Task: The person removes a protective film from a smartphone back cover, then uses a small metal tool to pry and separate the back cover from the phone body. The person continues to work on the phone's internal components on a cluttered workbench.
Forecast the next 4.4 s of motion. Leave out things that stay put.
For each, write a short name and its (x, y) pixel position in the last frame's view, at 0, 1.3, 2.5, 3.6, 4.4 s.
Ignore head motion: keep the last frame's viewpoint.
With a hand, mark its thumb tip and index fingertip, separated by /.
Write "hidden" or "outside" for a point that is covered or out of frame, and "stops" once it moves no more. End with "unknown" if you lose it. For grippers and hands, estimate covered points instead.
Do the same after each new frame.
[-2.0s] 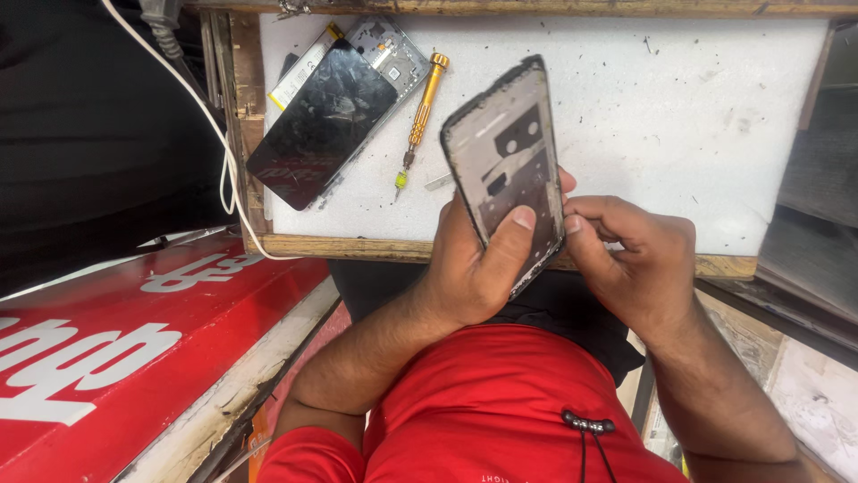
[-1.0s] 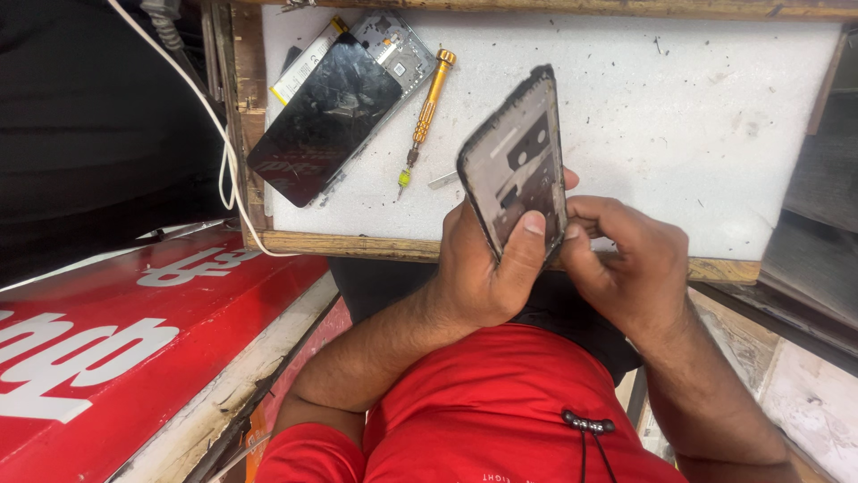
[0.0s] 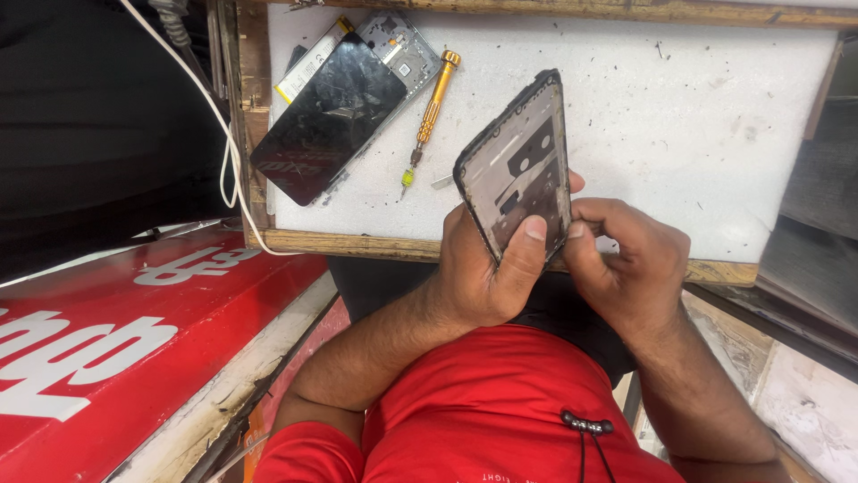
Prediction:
phone body with exposed circuit boards: (517, 176) (563, 168) (561, 181) (595, 194) (574, 185)
left hand: (535, 223)/(559, 187) (556, 215)/(544, 137) (549, 228)/(559, 161) (573, 238)/(582, 169) (563, 233)/(567, 164)
right hand: (577, 212)/(569, 209) (550, 195)/(571, 202) (592, 206)/(587, 184) (609, 182)/(601, 172) (588, 200)/(589, 177)

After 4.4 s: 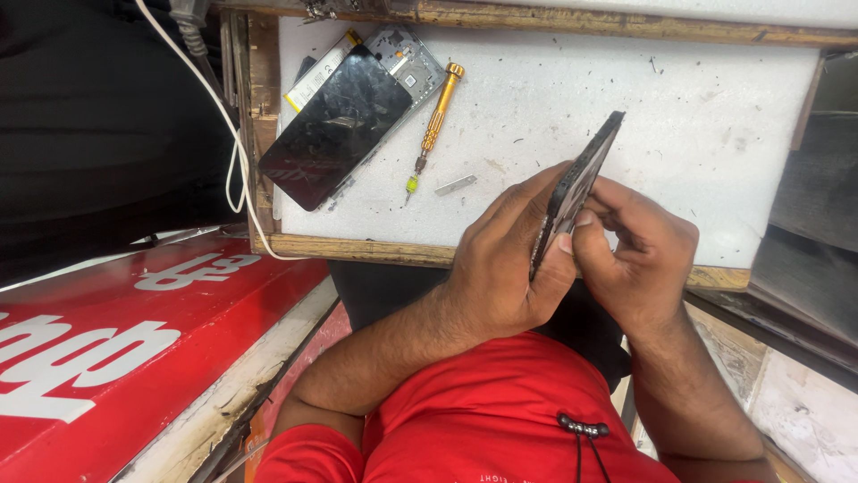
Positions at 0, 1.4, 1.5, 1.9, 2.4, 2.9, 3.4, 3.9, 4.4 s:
phone body with exposed circuit boards: (574, 193) (509, 172) (514, 176) (561, 202) (571, 199) stops
left hand: (564, 240)/(568, 174) (513, 213)/(541, 166) (520, 215)/(544, 169) (552, 248)/(564, 190) (556, 245)/(573, 174) (555, 246)/(578, 176) (554, 246)/(574, 179) (552, 244)/(575, 177) (559, 249)/(576, 186)
right hand: (587, 208)/(587, 185) (598, 224)/(600, 252) (595, 220)/(590, 221) (612, 147)/(610, 146) (606, 159)/(610, 154) (599, 168)/(608, 169) (592, 172)/(603, 165) (593, 178)/(605, 165) (606, 171)/(613, 165)

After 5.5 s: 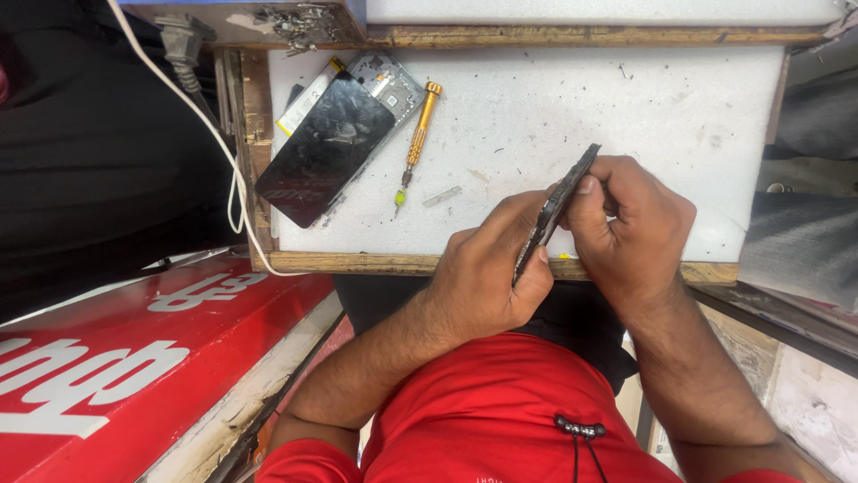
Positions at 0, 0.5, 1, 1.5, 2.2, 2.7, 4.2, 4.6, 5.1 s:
right hand: (577, 167)/(582, 174) (582, 170)/(583, 179) (585, 168)/(588, 177) (567, 192)/(566, 172) (591, 169)/(600, 144) (588, 184)/(595, 146) (598, 168)/(588, 150) (588, 167)/(586, 165) (600, 159)/(594, 162)

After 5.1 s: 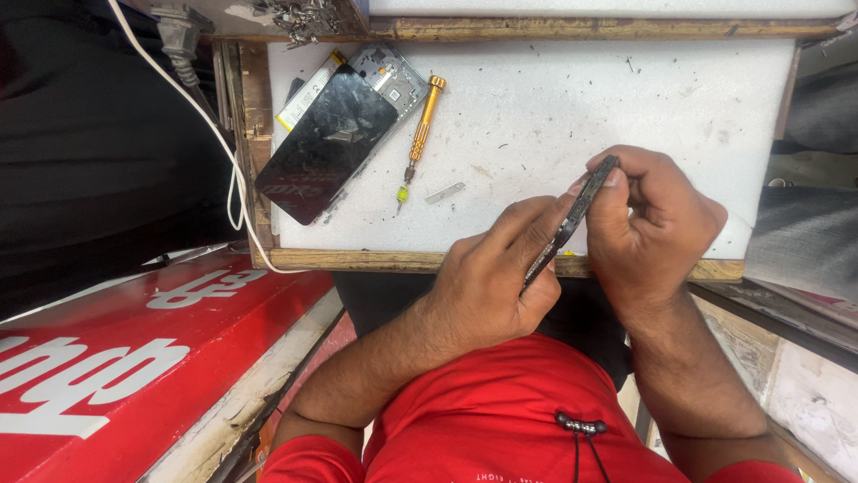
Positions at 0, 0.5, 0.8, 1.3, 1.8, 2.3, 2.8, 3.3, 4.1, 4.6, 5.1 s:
phone body with exposed circuit boards: (568, 221) (554, 215) (567, 222) (561, 222) (558, 219) (557, 218) (558, 221) (529, 229) (311, 130) (313, 146) (313, 146)
left hand: (541, 265)/(566, 188) (537, 259)/(552, 198) (545, 264)/(569, 196) (540, 265)/(562, 197) (535, 260)/(562, 193) (535, 260)/(560, 197) (532, 260)/(561, 191) (518, 279)/(534, 206) (353, 176)/(314, 110) outside unknown
right hand: (610, 157)/(603, 160) (592, 174)/(595, 161) (615, 158)/(607, 161) (606, 164)/(603, 158) (599, 170)/(599, 165) (606, 185)/(602, 164) (593, 169)/(594, 161) (572, 192)/(566, 173) (616, 169)/(616, 163) (511, 233)/(502, 218) (571, 203)/(561, 200)

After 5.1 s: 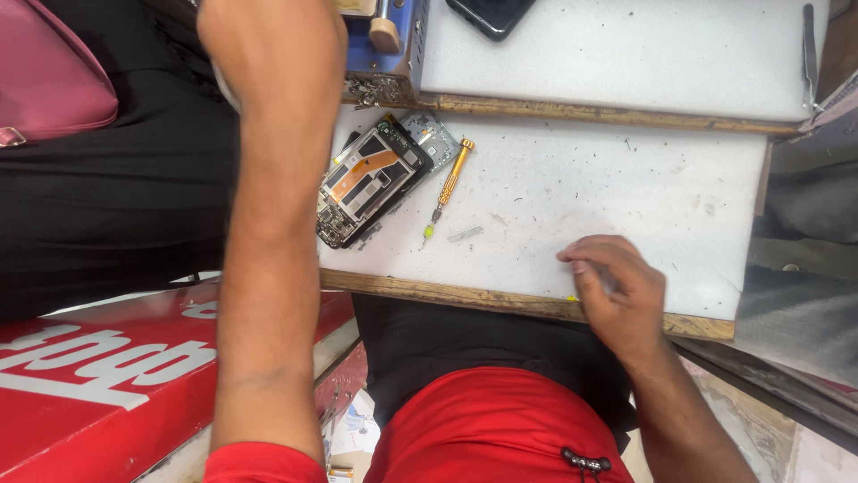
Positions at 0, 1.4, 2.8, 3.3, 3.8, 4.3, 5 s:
blue-edged gray phone back cover: hidden (551, 247) (547, 278) stops
small flat metal blade: (465, 233) (512, 241) hidden (559, 297) hidden hidden hidden
right hand: (581, 256)/(572, 253) (602, 268)/(621, 224) (585, 303)/(595, 257) (582, 304)/(593, 259) (579, 309)/(587, 258) stops

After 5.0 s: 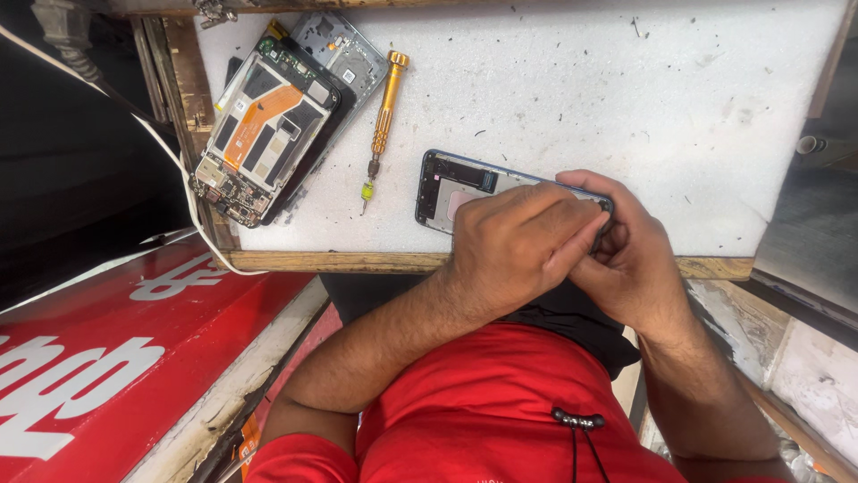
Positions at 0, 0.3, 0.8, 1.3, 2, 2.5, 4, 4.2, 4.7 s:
blue-edged gray phone back cover: (512, 204) (514, 203) (511, 203) (509, 203) (502, 197) (500, 197) (513, 154) (524, 152) (519, 180)
left hand: (597, 219)/(588, 209) (587, 209)/(579, 204) (585, 213)/(581, 207) (544, 230)/(539, 213) (567, 251)/(569, 230) (573, 236)/(566, 226) (527, 153)/(528, 139) (539, 147)/(538, 137) (529, 171)/(528, 162)
right hand: (556, 248)/(566, 182) (557, 244)/(567, 183) (558, 246)/(567, 185) (549, 253)/(569, 195) (549, 263)/(567, 202) (544, 264)/(563, 214) (577, 133)/(574, 117) (589, 136)/(584, 116) (570, 157)/(567, 143)

